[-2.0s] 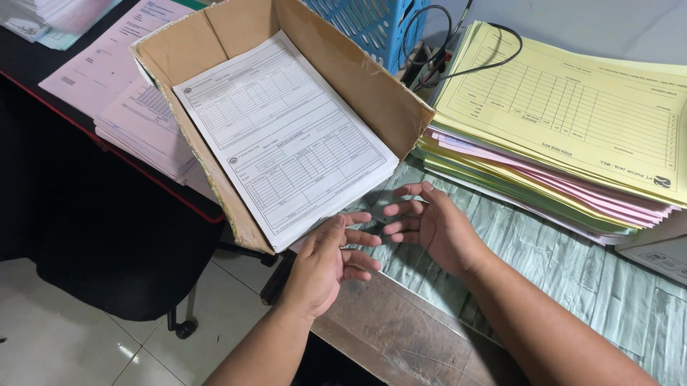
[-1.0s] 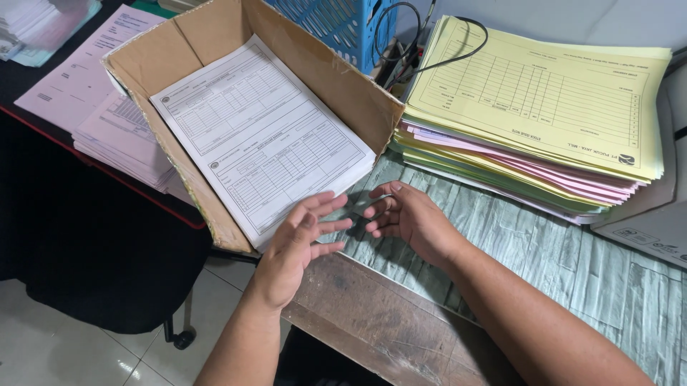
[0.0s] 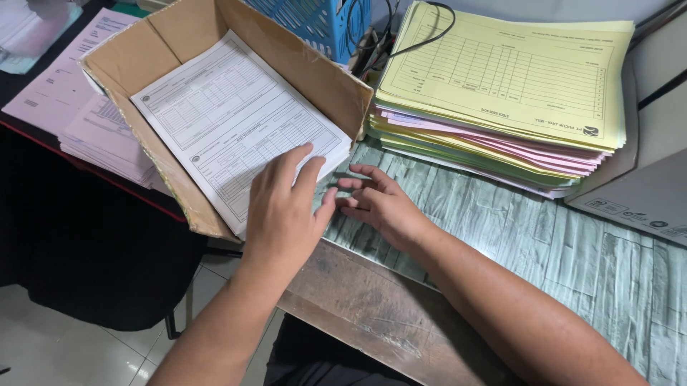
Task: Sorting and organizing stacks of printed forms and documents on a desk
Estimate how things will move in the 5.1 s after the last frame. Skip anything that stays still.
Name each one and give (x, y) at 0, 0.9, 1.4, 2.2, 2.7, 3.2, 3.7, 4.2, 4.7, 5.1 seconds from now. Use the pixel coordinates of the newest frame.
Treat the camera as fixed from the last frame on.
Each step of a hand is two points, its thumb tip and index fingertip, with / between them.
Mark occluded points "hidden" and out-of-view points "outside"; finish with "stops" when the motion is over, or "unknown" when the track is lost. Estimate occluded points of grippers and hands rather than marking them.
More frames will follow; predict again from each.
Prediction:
open cardboard box with green side: (223, 107) (212, 114) (200, 113) (160, 119) (436, 199) outside outside outside outside outside
stack of white printed forms: (238, 129) (228, 139) (222, 140) (199, 143) (444, 232) outside outside outside outside outside
left hand: (322, 192)/(313, 163) (217, 209)/(176, 193) (191, 210)/(173, 200) (187, 250)/(167, 235) unknown
right hand: (357, 193)/(351, 167) (316, 140)/(324, 136) (310, 131)/(312, 126) (314, 154)/(306, 138) (550, 376)/outside outside outside outside outside outside

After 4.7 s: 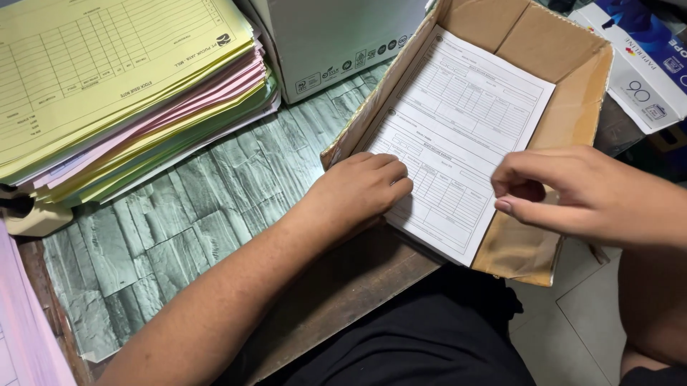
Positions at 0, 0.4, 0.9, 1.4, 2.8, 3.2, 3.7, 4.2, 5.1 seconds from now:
stack of white printed forms: (459, 145) (453, 138) (454, 131) (454, 124) (454, 126) (455, 125) (451, 124) (457, 119) (448, 140)
left hand: (384, 194)/(394, 189) (390, 203)/(386, 197) (396, 185)/(397, 178) (368, 211)/(364, 220) (360, 195)/(366, 207) (364, 192)/(369, 204) (384, 186)/(369, 202) (396, 191)/(377, 216) (404, 192)/(415, 191)
right hand: (501, 206)/(506, 207) (437, 218)/(439, 194) (422, 226)/(458, 191) (424, 213)/(457, 192) (422, 213)/(459, 186) (424, 211)/(460, 185) (425, 209)/(464, 185) (429, 205)/(466, 184) (537, 124)/(541, 137)

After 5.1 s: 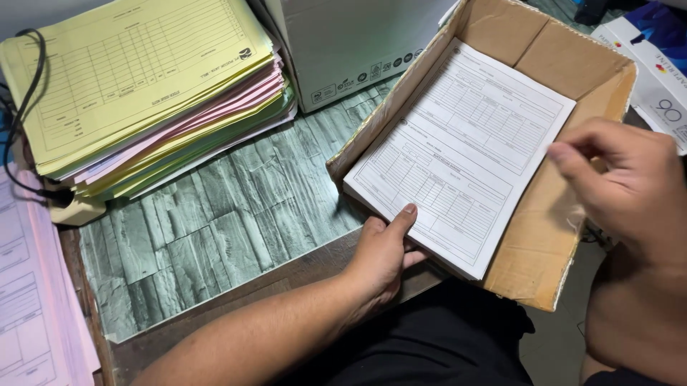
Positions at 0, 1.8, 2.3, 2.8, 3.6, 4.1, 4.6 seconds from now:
stack of white printed forms: (459, 158) (266, 310) (264, 310) (266, 309) (266, 325) (261, 249) (266, 238)
left hand: (413, 206)/(425, 206) (167, 362)/(172, 330) (147, 360)/(154, 321) (162, 356)/(160, 326) (146, 385)/(142, 347) outside/(112, 356) (159, 343)/(156, 351)

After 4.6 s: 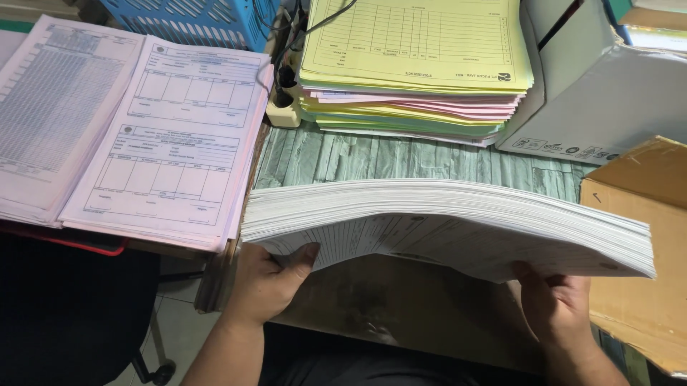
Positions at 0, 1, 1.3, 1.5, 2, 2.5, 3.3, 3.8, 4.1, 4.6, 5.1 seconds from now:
stack of white printed forms: (440, 225) (401, 281) (392, 288) (392, 288) (406, 283) (418, 290) (189, 187) outside outside outside outside
left hand: (316, 249)/(306, 253) (301, 285)/(308, 249) (305, 284)/(312, 251) (303, 288)/(311, 253) (301, 293)/(308, 244) (293, 313)/(314, 284) (141, 303)/(180, 280) outside outside outside outside
right hand: (520, 263)/(527, 237) (500, 298)/(494, 259) (488, 288)/(478, 264) (484, 286)/(472, 260) (497, 283)/(486, 250) (519, 292)/(501, 271) (517, 286)/(493, 265) (522, 295)/(497, 275) (524, 296)/(502, 278) stops

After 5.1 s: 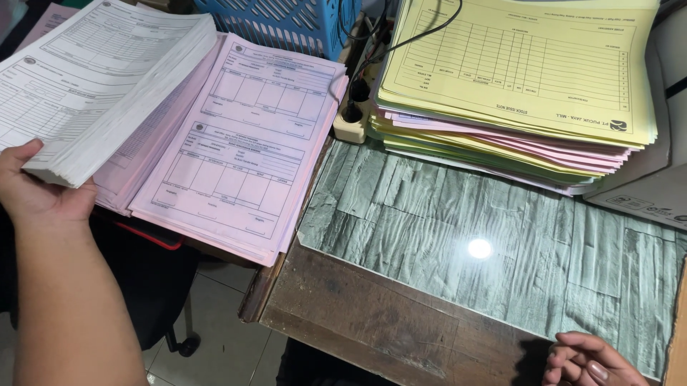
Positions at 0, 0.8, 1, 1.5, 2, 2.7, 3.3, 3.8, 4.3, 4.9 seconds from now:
open cardboard box with green side: (677, 327) (677, 327) (677, 327) (677, 327) (677, 327) outside outside outside outside outside
stack of white printed forms: (91, 88) (222, 120) stops
left hand: (39, 143)/(42, 137) outside (51, 191)/(45, 180) (554, 372)/(536, 353) (493, 349)/(505, 345) (510, 346)/(519, 349) (501, 347)/(511, 349) (501, 338)/(512, 342) (505, 313)/(507, 312) (476, 125)/(484, 108)
right hand: (589, 368)/(564, 341) (584, 372)/(560, 343) (578, 382)/(562, 359) outside outside outside outside outside outside (545, 332)/(526, 307)

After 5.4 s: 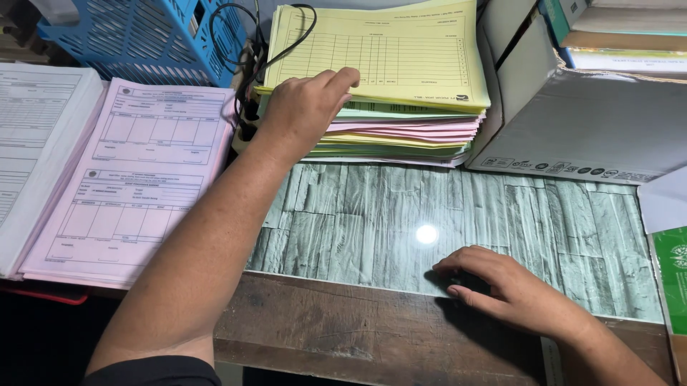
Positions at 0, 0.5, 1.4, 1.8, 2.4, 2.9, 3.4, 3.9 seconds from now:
bundle of yellow forms: (374, 56) (376, 49) (377, 52) (378, 54) (377, 53) (376, 50) (394, 77) (392, 244)
left hand: (347, 99)/(349, 82) (343, 101)/(357, 99) (356, 119)/(354, 95) (352, 116)/(348, 99) (355, 109)/(356, 91) (347, 105)/(356, 95) (361, 111)/(369, 106) (394, 347)/(396, 330)
right hand: (452, 290)/(432, 272) (450, 291)/(433, 273) (452, 290)/(433, 272) (451, 288)/(433, 272) (451, 289)/(433, 273) (451, 290)/(434, 273) (463, 276)/(445, 252) (487, 233)/(497, 211)

